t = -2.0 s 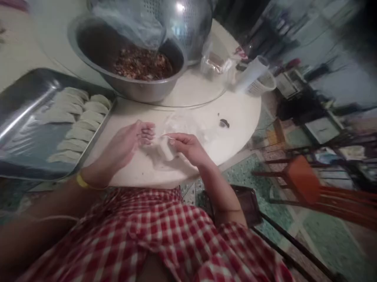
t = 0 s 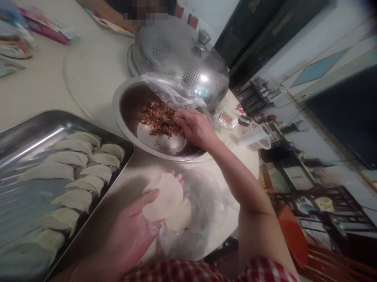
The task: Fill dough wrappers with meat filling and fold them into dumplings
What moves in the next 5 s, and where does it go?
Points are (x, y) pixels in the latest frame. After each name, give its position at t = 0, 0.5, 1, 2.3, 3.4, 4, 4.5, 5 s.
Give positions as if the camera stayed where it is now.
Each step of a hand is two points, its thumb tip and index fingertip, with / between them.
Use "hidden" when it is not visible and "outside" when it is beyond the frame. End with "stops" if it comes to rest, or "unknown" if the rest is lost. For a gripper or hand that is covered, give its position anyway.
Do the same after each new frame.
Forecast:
round dough wrapper: (163, 197) (162, 195) (157, 186) (158, 189) hidden (156, 184) stops
metal spoon: (173, 125) (176, 132) (198, 140) (189, 127) (169, 123) (189, 198) (189, 230) (187, 204)
left hand: (165, 192)/(173, 178) (160, 189)/(167, 173) (147, 173)/(165, 160) (145, 175)/(166, 167) unknown
right hand: (173, 118)/(173, 127) (187, 116)/(186, 125) (228, 116)/(222, 127) (201, 119)/(195, 122) (181, 109)/(181, 114) (231, 184)/(219, 184) (232, 221)/(221, 219) (233, 200)/(222, 197)

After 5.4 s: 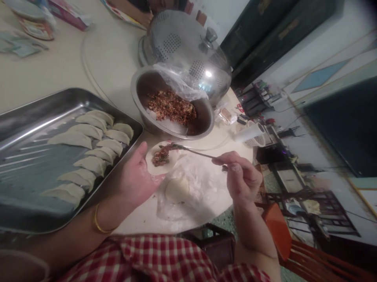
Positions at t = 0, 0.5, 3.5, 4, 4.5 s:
round dough wrapper: (161, 158) (162, 159) (175, 205) (165, 217) hidden
metal spoon: (193, 152) (192, 151) hidden hidden (200, 108)
left hand: (149, 144)/(170, 140) (149, 144)/(169, 141) (164, 179)/(160, 177) (160, 190)/(170, 198) unknown

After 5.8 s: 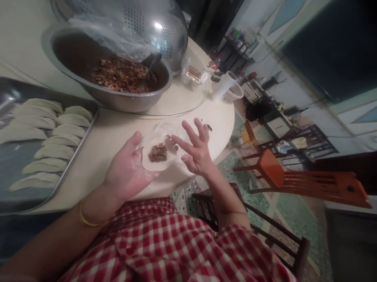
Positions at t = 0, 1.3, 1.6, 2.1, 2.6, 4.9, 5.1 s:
round dough wrapper: (158, 153) (149, 147) (155, 150) (155, 153) (143, 151) (148, 148) (147, 147)
left hand: (146, 132)/(167, 134) (131, 124)/(159, 128) (136, 128)/(164, 130) (141, 134)/(165, 131) (134, 131)/(162, 128) (123, 127)/(156, 127) (117, 126)/(153, 126)
right hand: (175, 156)/(169, 136) (210, 132)/(204, 131) (209, 131)/(204, 135) (159, 153)/(155, 137) (136, 161)/(140, 143) (138, 189)/(134, 163) (145, 188)/(140, 165)

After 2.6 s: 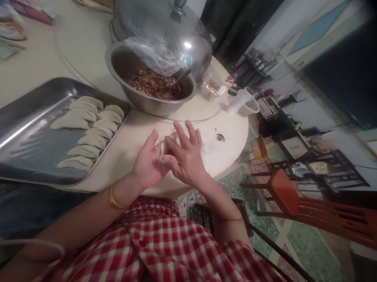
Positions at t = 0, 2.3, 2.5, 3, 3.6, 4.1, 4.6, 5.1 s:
left hand: (160, 130)/(184, 131) (152, 126)/(179, 129) (147, 124)/(176, 128) (146, 123)/(175, 127) (150, 126)/(176, 130) stops
right hand: (159, 157)/(162, 141) (155, 183)/(155, 159) (160, 184)/(159, 162) (181, 173)/(170, 161) (183, 170)/(175, 157) (187, 163)/(178, 153) (189, 163)/(181, 155) (191, 162)/(183, 154)

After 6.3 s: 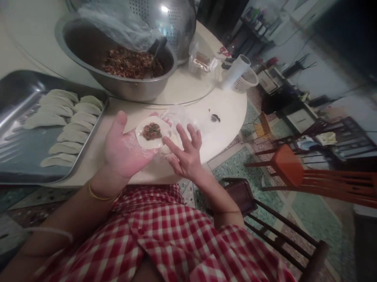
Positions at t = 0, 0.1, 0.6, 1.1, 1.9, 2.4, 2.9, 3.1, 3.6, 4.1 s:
round dough wrapper: (152, 132) (153, 133) (157, 139) (161, 146) (160, 157) (166, 153) (164, 152) (164, 147) (161, 150) (155, 147)
left hand: (126, 112)/(159, 114) (126, 113)/(160, 114) (135, 117)/(164, 120) (154, 129)/(174, 127) (170, 149)/(174, 148) (168, 150)/(172, 132) (168, 149)/(165, 127) (166, 146)/(166, 134) (155, 147)/(154, 148) (148, 146)/(149, 146)
right hand: (161, 156)/(161, 139) (157, 162)/(156, 144) (178, 147)/(173, 140) (169, 157)/(163, 161) (164, 162)/(161, 163) (165, 156)/(168, 139) (160, 157)/(154, 148) (165, 153)/(159, 147) (162, 150)/(158, 140) (159, 144)/(155, 141)

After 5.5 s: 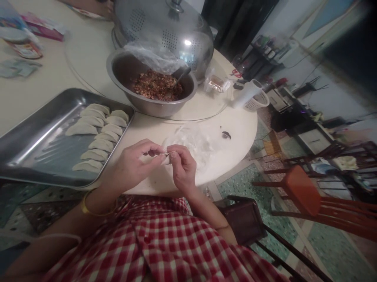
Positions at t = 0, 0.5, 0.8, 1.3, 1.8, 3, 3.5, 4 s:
left hand: (164, 155)/(163, 155) (161, 155)/(160, 158) (161, 155)/(160, 153) (157, 151)/(157, 151) (160, 152)/(159, 155) (159, 153)/(160, 155) (157, 153)/(157, 155) (154, 156)/(153, 158)
right hand: (173, 153)/(167, 154) (172, 149)/(166, 151) (171, 149)/(165, 150) (168, 147)/(163, 149) (168, 146)/(163, 149) (163, 154)/(163, 153) (161, 157)/(160, 152) (167, 155)/(164, 150)

